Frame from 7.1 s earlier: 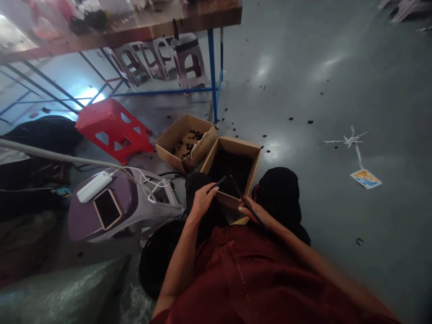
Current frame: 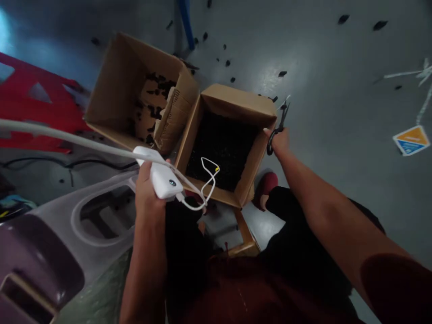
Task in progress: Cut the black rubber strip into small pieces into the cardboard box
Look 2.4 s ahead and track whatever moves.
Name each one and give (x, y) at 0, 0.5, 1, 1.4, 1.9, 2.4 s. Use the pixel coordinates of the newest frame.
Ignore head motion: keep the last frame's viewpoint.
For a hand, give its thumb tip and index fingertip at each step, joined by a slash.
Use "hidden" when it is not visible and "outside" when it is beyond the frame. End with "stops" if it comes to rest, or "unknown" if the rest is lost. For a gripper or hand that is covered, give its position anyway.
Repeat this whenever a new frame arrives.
black scissors: (279, 128) (289, 112) (299, 94) (348, 228) outside hidden
white power bank with cable: (158, 173) (183, 176) (200, 173) (196, 180) hidden hidden
cardboard box filled with black rubber pieces: (226, 146) (236, 130) (246, 113) stops
left hand: (149, 156)/(156, 154) (176, 163)/(179, 167) (199, 159)/(189, 167) (193, 160)/(193, 168) unknown

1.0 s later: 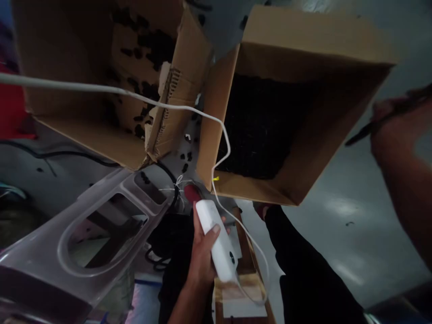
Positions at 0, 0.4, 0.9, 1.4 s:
black scissors: (391, 114) (384, 319) outside hidden
white power bank with cable: (217, 239) (215, 272) hidden hidden
left hand: (217, 226)/(198, 207) (213, 254)/(206, 224) unknown
right hand: (372, 124)/(397, 108) outside/(377, 317) unknown

